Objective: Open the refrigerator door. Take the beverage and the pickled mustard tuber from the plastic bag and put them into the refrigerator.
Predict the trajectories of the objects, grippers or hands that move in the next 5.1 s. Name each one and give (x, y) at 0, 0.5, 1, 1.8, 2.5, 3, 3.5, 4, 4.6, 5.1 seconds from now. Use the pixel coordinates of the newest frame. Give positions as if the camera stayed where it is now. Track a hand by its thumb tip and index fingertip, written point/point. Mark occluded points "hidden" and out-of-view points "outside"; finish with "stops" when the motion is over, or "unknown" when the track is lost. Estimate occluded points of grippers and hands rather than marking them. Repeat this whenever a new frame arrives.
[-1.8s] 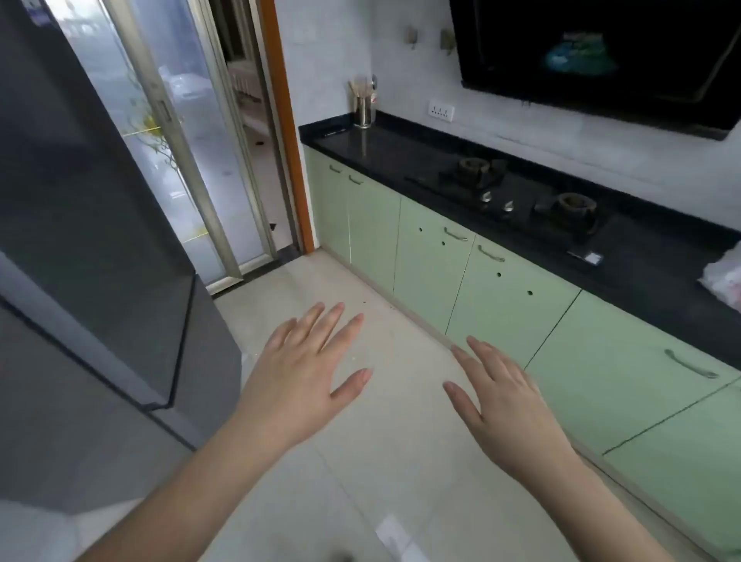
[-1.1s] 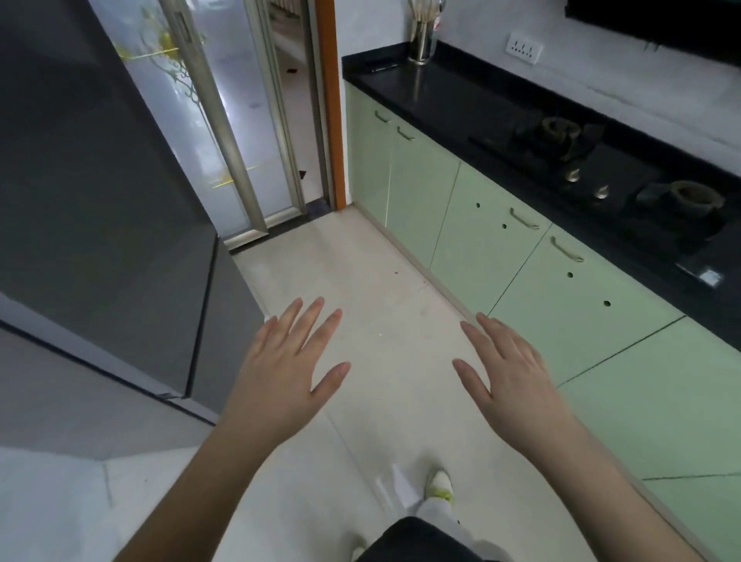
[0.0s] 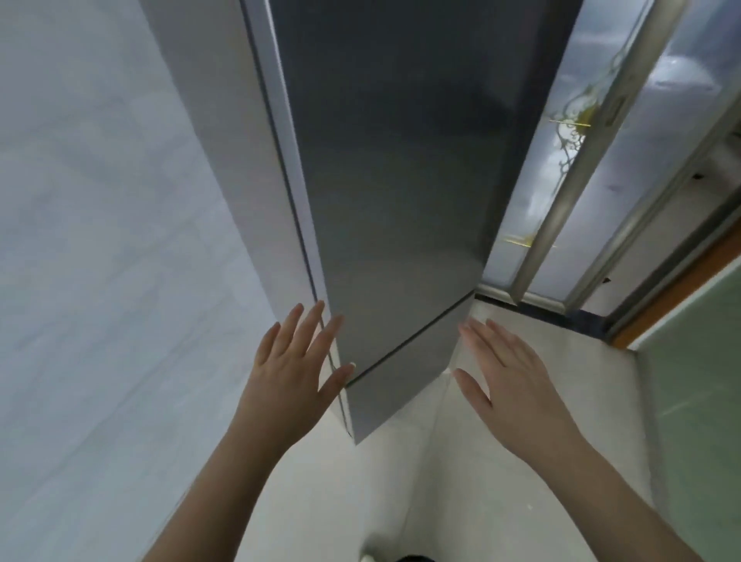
gray upper refrigerator door: (411, 162) (411, 162) (411, 162) (403, 73) (475, 88) (566, 140) outside outside outside outside
left hand: (350, 362)/(336, 319) (309, 308)/(291, 273) (328, 244)/(290, 210) (345, 226)/(306, 248) (388, 269)/(357, 285) (473, 362)/(453, 367) (516, 385)/(506, 346) (574, 385)/(583, 348) (605, 338)/(640, 303) (576, 301)/(609, 266)
right hand: (460, 365)/(464, 325) (342, 260)/(338, 215) (299, 175)/(265, 127) (272, 119)/(285, 127) (334, 159)/(348, 166) (525, 265)/(531, 267) (589, 324)/(567, 279) (650, 289)/(666, 227) outside outside

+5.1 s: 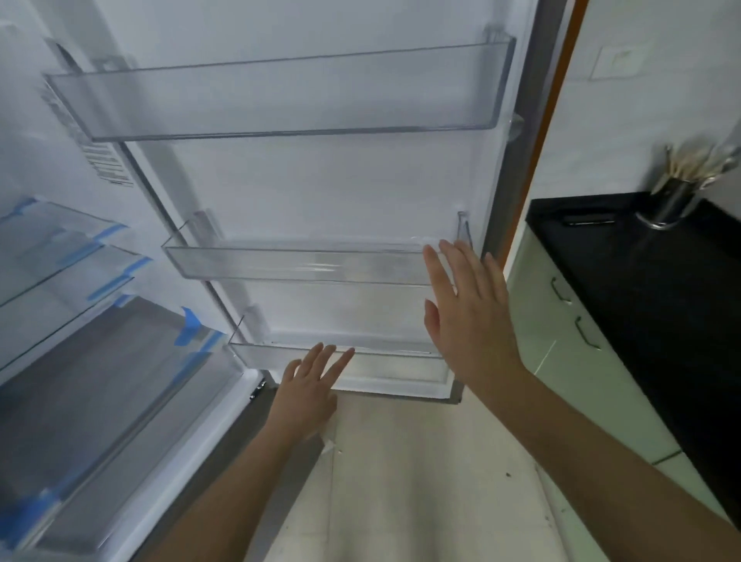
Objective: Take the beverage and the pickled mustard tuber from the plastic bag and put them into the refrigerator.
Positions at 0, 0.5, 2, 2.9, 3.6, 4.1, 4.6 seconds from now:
gray upper refrigerator door: (324, 191) (287, 187) outside hidden hidden hidden hidden
left hand: (327, 405)/(347, 352) (344, 390)/(346, 337) unknown
right hand: (428, 292)/(433, 248) (437, 289)/(442, 231) unknown

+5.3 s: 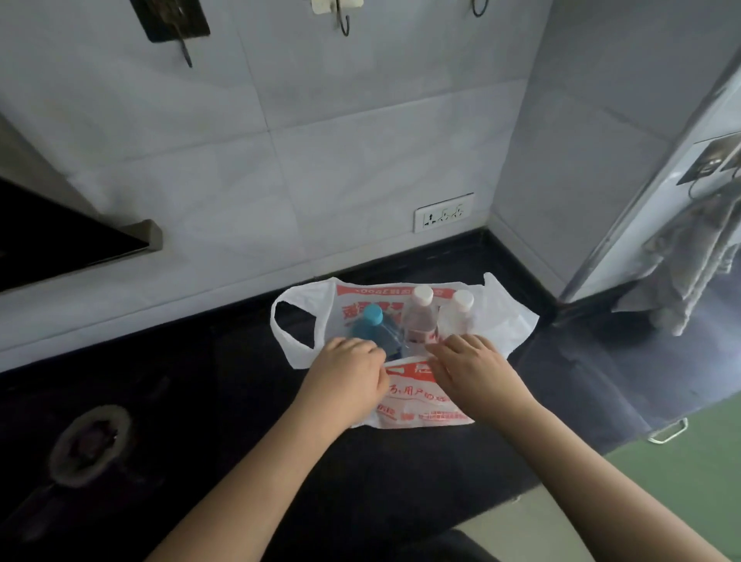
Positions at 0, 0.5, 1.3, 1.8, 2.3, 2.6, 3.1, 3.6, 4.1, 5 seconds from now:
white plastic bag with red print: (408, 365) (413, 379) (414, 393) (416, 393) (413, 394) (412, 396) (416, 400) (415, 403) (414, 396) (414, 396)
left hand: (386, 363)/(380, 368) (394, 404)/(396, 389) (383, 419)/(374, 423) (375, 415)/(366, 411) (378, 417)/(363, 424) (368, 405)/(357, 424) (365, 421)/(364, 419) (361, 446)/(371, 425) (357, 409)/(362, 404) (387, 359)/(351, 318)
right hand: (429, 359)/(429, 357) (428, 387)/(440, 397) (464, 401)/(477, 406) (477, 367)/(476, 346) (468, 366)/(461, 340) (468, 373)/(463, 351) (460, 416)/(456, 395) (461, 422)/(451, 414) (464, 379)/(460, 374) (417, 386)/(409, 361)

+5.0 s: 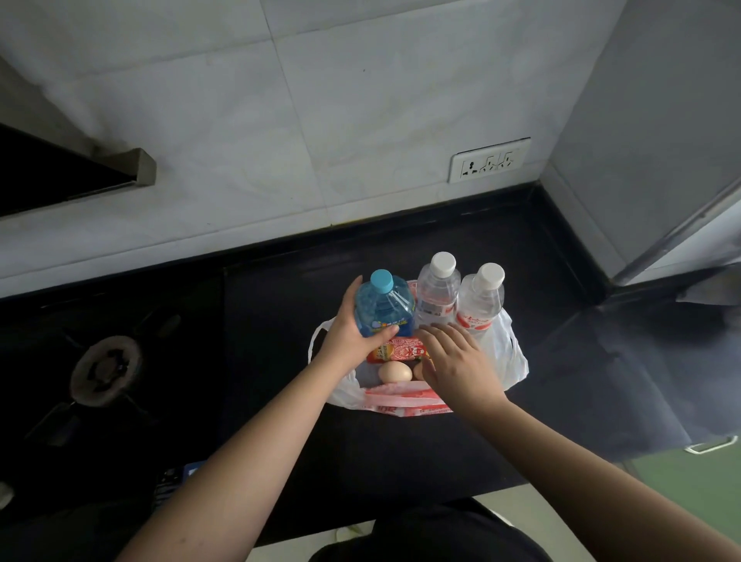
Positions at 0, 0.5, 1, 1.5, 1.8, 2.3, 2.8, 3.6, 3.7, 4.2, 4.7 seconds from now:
blue beverage bottle: (384, 308) (384, 313) (386, 314) (369, 284) (315, 282) (192, 391) (109, 470) (74, 551) outside outside hidden
red pickled mustard tuber packet: (399, 350) (395, 358) (396, 354) (406, 349) (400, 347) (361, 397) (270, 448) (273, 470) (274, 471) outside outside
left hand: (395, 329)/(361, 279) (395, 332)/(370, 289) (401, 336)/(374, 292) (386, 307)/(357, 271) (332, 303)/(309, 263) (153, 390)/(210, 348) (61, 518)/(132, 429) outside/(45, 547) outside outside unknown
right hand: (424, 362)/(419, 334) (437, 378)/(427, 358) (436, 371)/(423, 354) (447, 369)/(441, 342) (454, 357)/(447, 339) (398, 384)/(394, 383) (319, 435)/(312, 418) (297, 439)/(297, 418) (297, 443)/(294, 424) outside outside

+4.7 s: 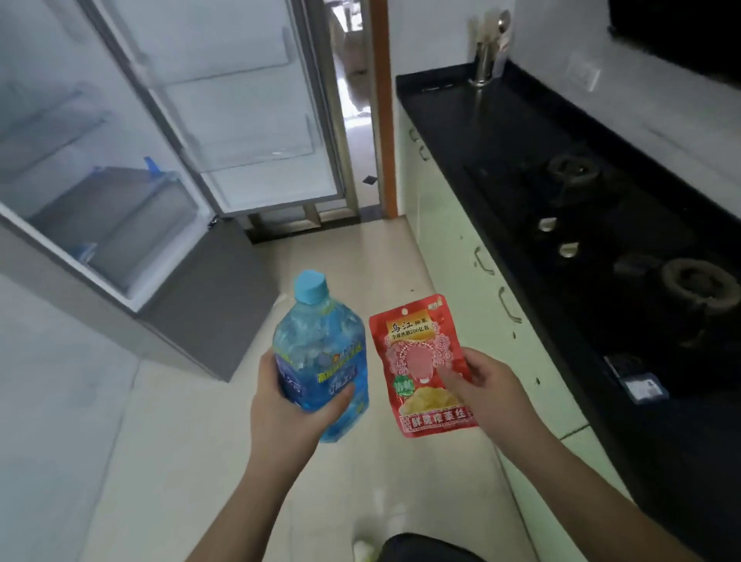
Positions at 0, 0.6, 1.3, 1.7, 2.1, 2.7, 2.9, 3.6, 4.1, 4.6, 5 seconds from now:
blue beverage bottle: (322, 357) (138, 340) (135, 222) (94, 219) (42, 189) (56, 161) (60, 156) (34, 171) (30, 176) (20, 170) (22, 172)
red pickled mustard tuber packet: (423, 366) (219, 308) (213, 173) (137, 165) (91, 140) (99, 119) (103, 115) (56, 144) (58, 162) (34, 170) (33, 169)
left hand: (353, 395)/(306, 349) (188, 370)/(128, 343) (176, 249)/(124, 240) (131, 236)/(85, 239) (81, 207)/(40, 209) (87, 176)/(51, 182) (91, 170)/(55, 178) (65, 181)/(33, 192) (63, 191)/(27, 194) (51, 180)/(17, 192) (53, 183)/(19, 195)
right hand: (438, 366)/(434, 357) (280, 314)/(279, 308) (253, 210)/(254, 215) (183, 201)/(185, 207) (145, 171)/(144, 176) (138, 160)/(138, 164) (137, 157)/(136, 160) (95, 178)/(95, 184) (95, 189)/(99, 193) (69, 207)/(64, 210) (65, 199)/(65, 206)

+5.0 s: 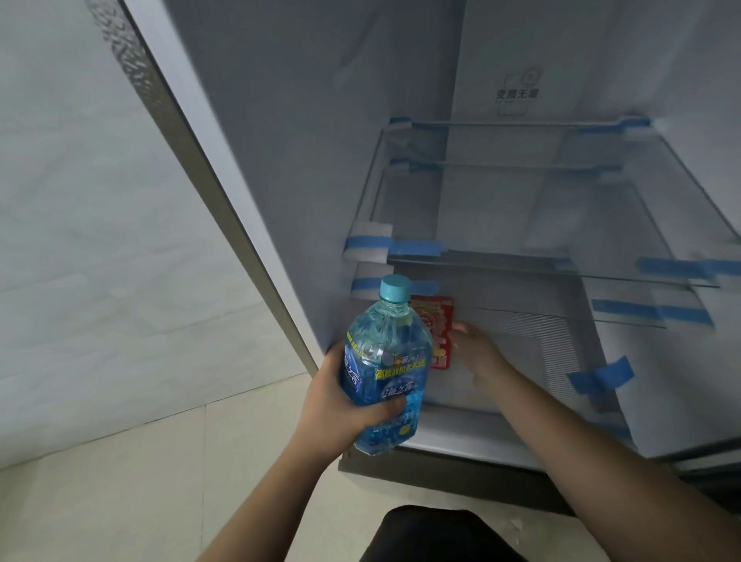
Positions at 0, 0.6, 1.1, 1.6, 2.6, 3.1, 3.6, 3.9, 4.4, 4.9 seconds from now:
blue beverage bottle: (388, 365) (415, 340) (507, 226) (515, 169) (483, 98) (487, 76) (484, 81) stops
left hand: (401, 407)/(368, 350) (428, 389)/(391, 319) (500, 299)/(457, 208) (522, 216)/(492, 146) (488, 130)/(456, 95) (487, 104)/(460, 76) (452, 167)/(442, 130) (464, 210)/(453, 159) (478, 305)/(477, 254) (542, 448)/(525, 376)
right hand: (444, 329)/(434, 334) (464, 359)/(448, 340) (526, 308)/(524, 250) (532, 229)/(529, 178) (482, 157)/(497, 129) (489, 129)/(506, 109) (490, 175)/(513, 144) (503, 209)/(524, 177) (538, 333)/(563, 301) (644, 489)/(619, 419)

